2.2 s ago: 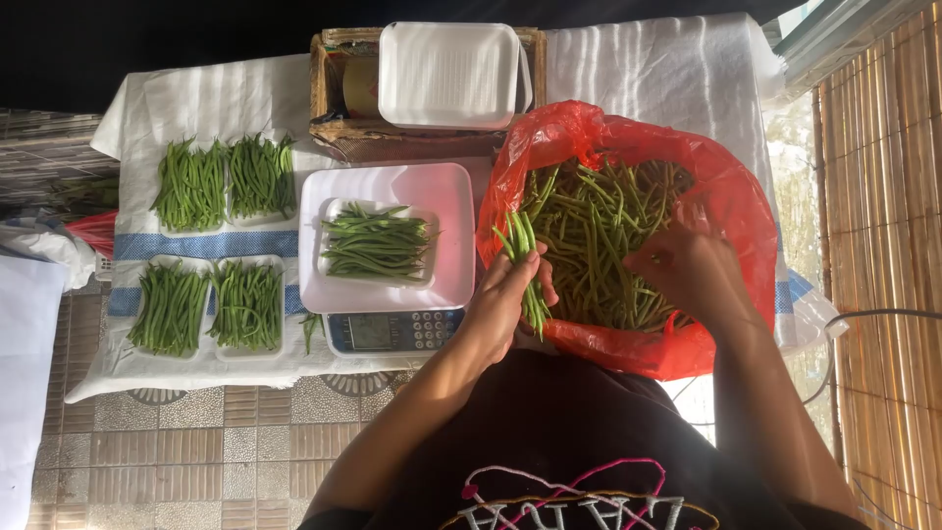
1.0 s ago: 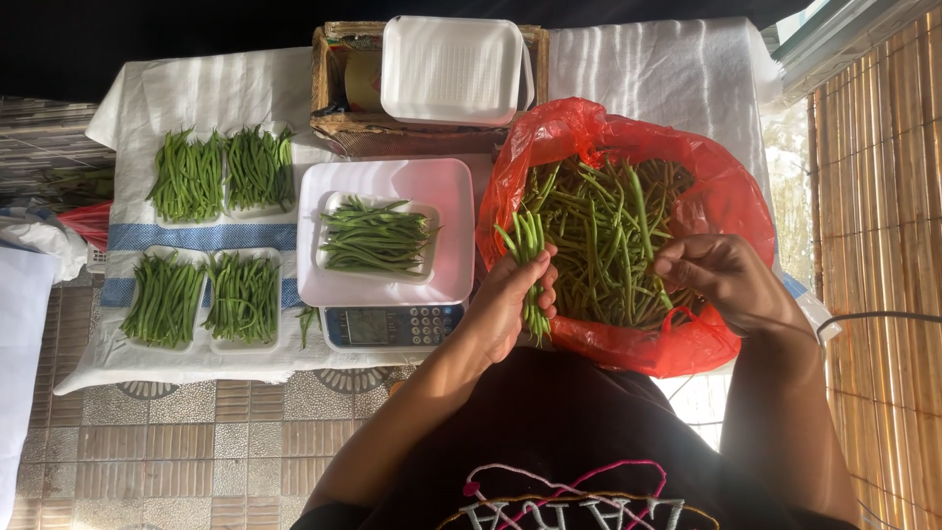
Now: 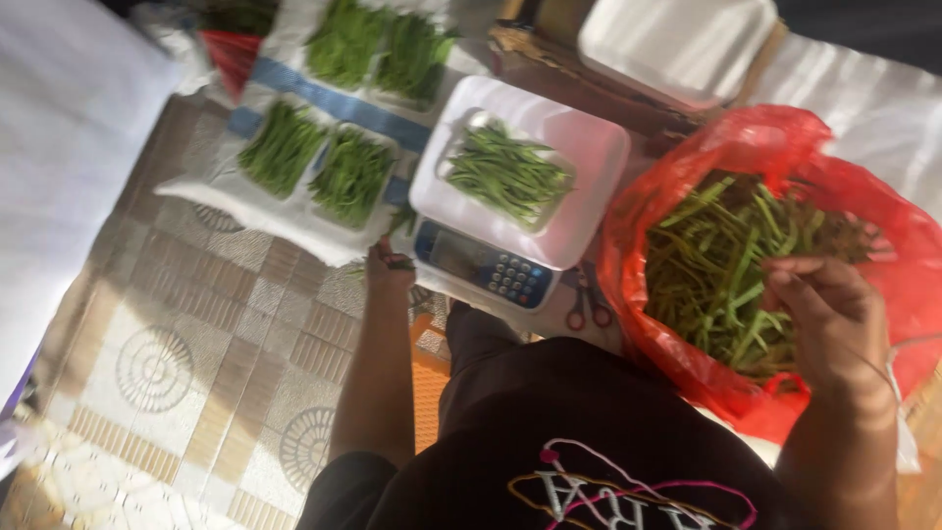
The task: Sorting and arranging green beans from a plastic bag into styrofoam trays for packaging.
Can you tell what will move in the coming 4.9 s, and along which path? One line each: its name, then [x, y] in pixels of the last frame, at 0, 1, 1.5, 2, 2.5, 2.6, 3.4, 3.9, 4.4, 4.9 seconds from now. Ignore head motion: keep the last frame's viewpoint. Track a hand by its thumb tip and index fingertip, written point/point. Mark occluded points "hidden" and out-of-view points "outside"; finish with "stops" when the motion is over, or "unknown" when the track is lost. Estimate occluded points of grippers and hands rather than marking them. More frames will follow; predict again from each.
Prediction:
bunch of green beans: [380, 265] [522, 228] [664, 266] [662, 275] [652, 263] [647, 254] [641, 255] [660, 275] [605, 258] [514, 251]
left hand: [377, 241]/[380, 236] [535, 199]/[533, 199] [691, 264]/[695, 258] [684, 273]/[686, 248] [670, 243]/[671, 255] [663, 237]/[668, 248] [659, 235]/[665, 245] [681, 257]/[688, 267] [631, 232]/[632, 220] [514, 229]/[537, 234]
right hand: [778, 276]/[776, 265] [769, 285]/[753, 282] [721, 285]/[735, 279] [735, 283]/[739, 274] [909, 286]/[895, 280] [941, 294]/[940, 290] [754, 303]/[764, 308] [812, 289]/[806, 283] [617, 253]/[632, 230] [519, 257]/[511, 261]

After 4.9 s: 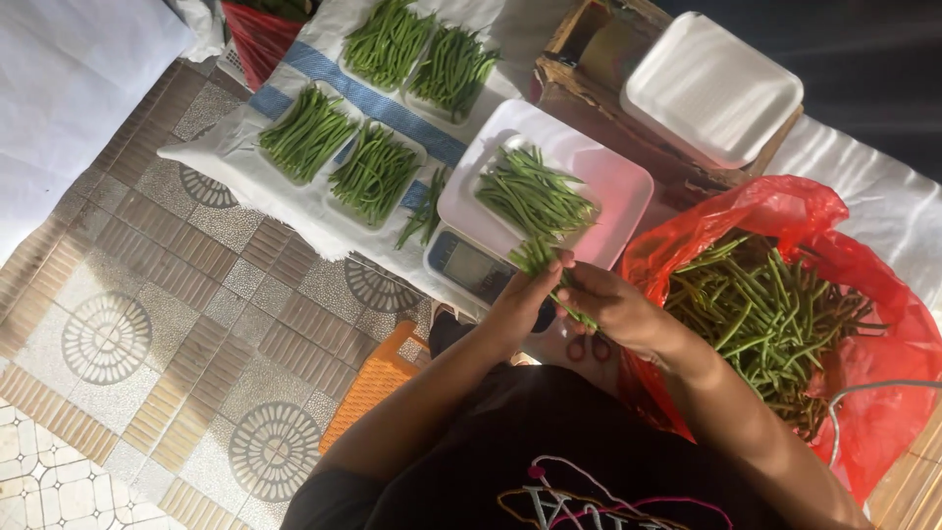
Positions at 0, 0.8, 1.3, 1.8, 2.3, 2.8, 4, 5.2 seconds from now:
bunch of green beans: [555, 284] [548, 200] hidden hidden hidden hidden hidden hidden
left hand: [562, 263]/[579, 271] [488, 282]/[493, 272] [502, 229]/[496, 224] [496, 209]/[501, 208] [499, 216]/[494, 218] [510, 219]/[496, 221] [513, 230]/[481, 166] [449, 205]/[425, 183]
right hand: [558, 291]/[548, 293] [538, 206]/[552, 183] [532, 214]/[536, 178] [521, 213]/[541, 198] [516, 219]/[530, 218] [522, 239]/[533, 219] [746, 270]/[788, 241] [818, 312]/[860, 287]

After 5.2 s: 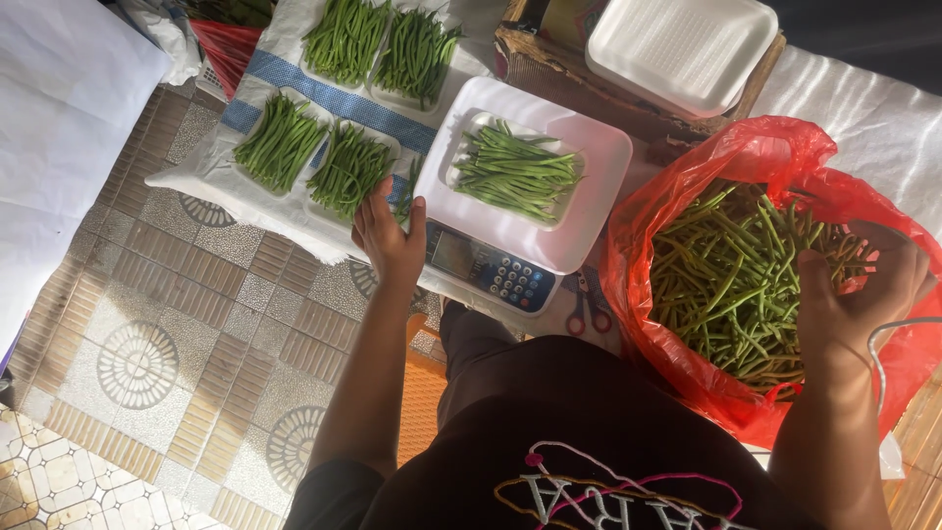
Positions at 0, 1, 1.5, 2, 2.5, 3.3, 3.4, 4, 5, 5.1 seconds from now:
bunch of green beans: hidden hidden hidden hidden [796, 247] [703, 269] [695, 267] [687, 269] [736, 286] [737, 292]
left hand: [418, 201]/[392, 181] [559, 229]/[564, 217] [710, 296]/[721, 285] [720, 227]/[719, 217] [788, 248]/[785, 251] [713, 247]/[727, 232] [703, 248]/[717, 231] [699, 247]/[709, 234] [770, 258]/[777, 256] [765, 276]/[779, 276]
right hand: [812, 263]/[852, 231] [783, 284]/[790, 281] [721, 276]/[755, 294] [779, 273]/[783, 271] [811, 269]/[812, 270] [759, 241]/[768, 240] [745, 242]/[758, 240] [728, 263]/[751, 256] [810, 281]/[808, 276] [802, 289]/[808, 281]

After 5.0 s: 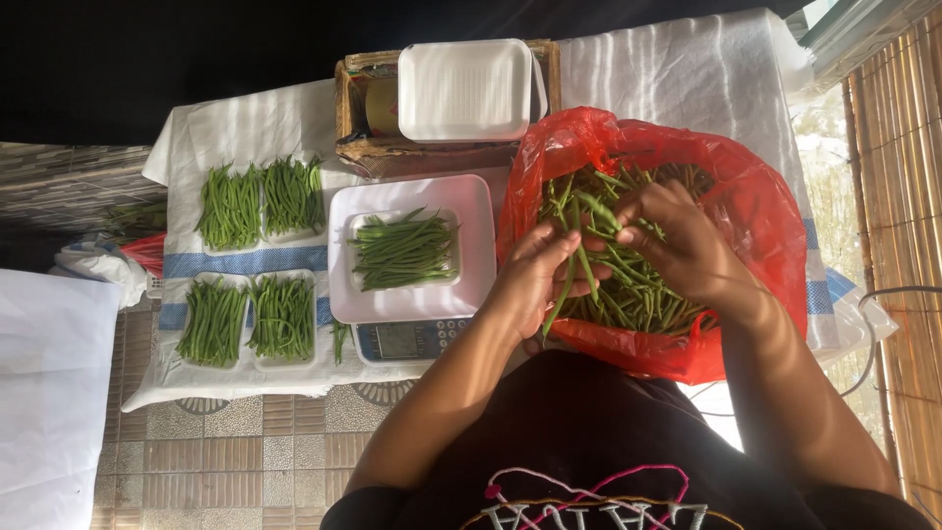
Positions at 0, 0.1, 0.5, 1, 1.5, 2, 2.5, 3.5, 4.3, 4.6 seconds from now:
bunch of green beans: [571, 268] [576, 272] [580, 294] [576, 270] [578, 268] [555, 281] [541, 277] [555, 278] stops
left hand: [578, 236]/[589, 228] [586, 249]/[601, 242] [597, 266]/[608, 250] [588, 237]/[590, 214] [586, 240]/[584, 222] [550, 259]/[551, 243] [537, 248]/[544, 236] [554, 254]/[558, 237] stops
right hand: [615, 237]/[615, 233] [609, 249]/[614, 238] [603, 258]/[610, 274] [604, 252]/[605, 246] [586, 271]/[589, 256] [639, 175]/[636, 170] [623, 134]/[626, 128] [660, 169]/[657, 165] [550, 237]/[547, 234] [646, 176]/[636, 174]

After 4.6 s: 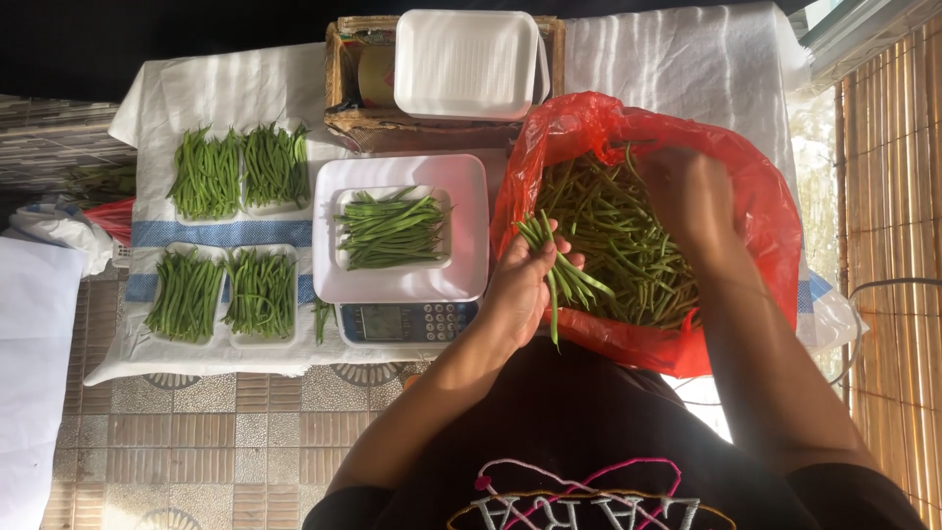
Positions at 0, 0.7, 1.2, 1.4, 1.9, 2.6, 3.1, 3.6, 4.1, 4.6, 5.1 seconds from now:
bunch of green beans: [558, 268] [558, 264] [559, 264] [559, 265] [561, 270] [565, 270] [564, 266] [553, 264] [546, 255] [454, 285] [389, 295]
left hand: [552, 244]/[552, 226] [553, 240]/[554, 219] [560, 237]/[560, 222] [564, 239]/[564, 223] [566, 246]/[568, 233] [554, 236]/[561, 216] [574, 247]/[576, 216] [558, 241]/[554, 215] [563, 236]/[563, 212] [431, 247]/[444, 224] [371, 282]/[383, 265]
right hand: [650, 168]/[640, 164] [627, 168]/[622, 174] [586, 232]/[586, 223] [583, 238]/[582, 223] [599, 236]/[605, 215] [616, 293]/[608, 294] [593, 290]/[587, 291] [577, 274]/[580, 253] [557, 256]/[565, 252] [460, 275]/[459, 271] [390, 297]/[391, 281]

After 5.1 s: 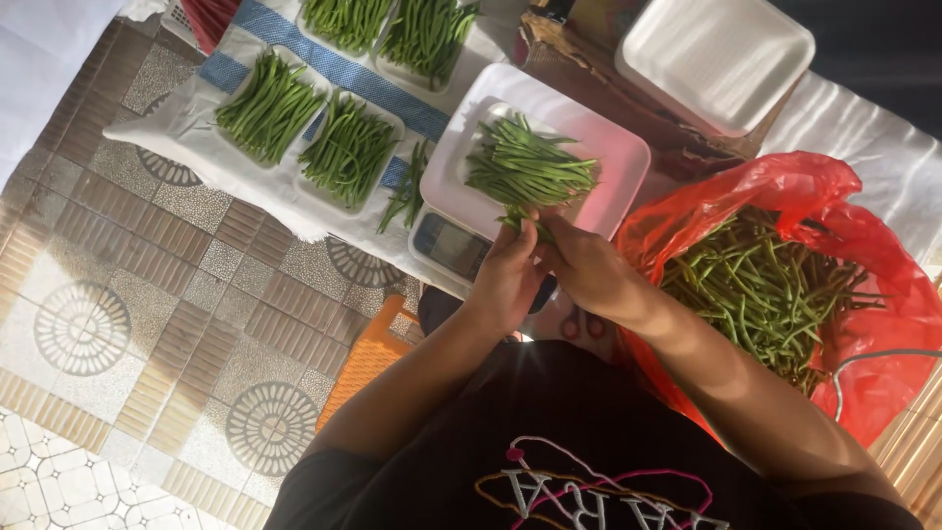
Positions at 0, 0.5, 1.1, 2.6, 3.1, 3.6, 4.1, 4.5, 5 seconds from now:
styrofoam tray of green beans: [530, 163] [530, 163] [530, 163] [530, 163] [530, 163] [530, 163] [529, 167] [522, 165] [477, 95]
bunch of green beans: [531, 241] [537, 159] hidden hidden hidden hidden hidden hidden hidden
left hand: [528, 221]/[541, 210] [487, 210]/[485, 195] [525, 168]/[538, 129] [481, 129]/[491, 112] [400, 161]/[405, 154] [397, 180]/[404, 170] [507, 182]/[490, 197] [516, 146]/[463, 166] [404, 64]/[409, 94]
right hand: [535, 245]/[534, 228] [538, 148]/[550, 135] [525, 178]/[540, 145] [524, 210]/[543, 122] [521, 197]/[544, 101] [532, 194]/[561, 95] [536, 118]/[552, 105] [551, 127]/[546, 116] [497, 9]/[512, 51]

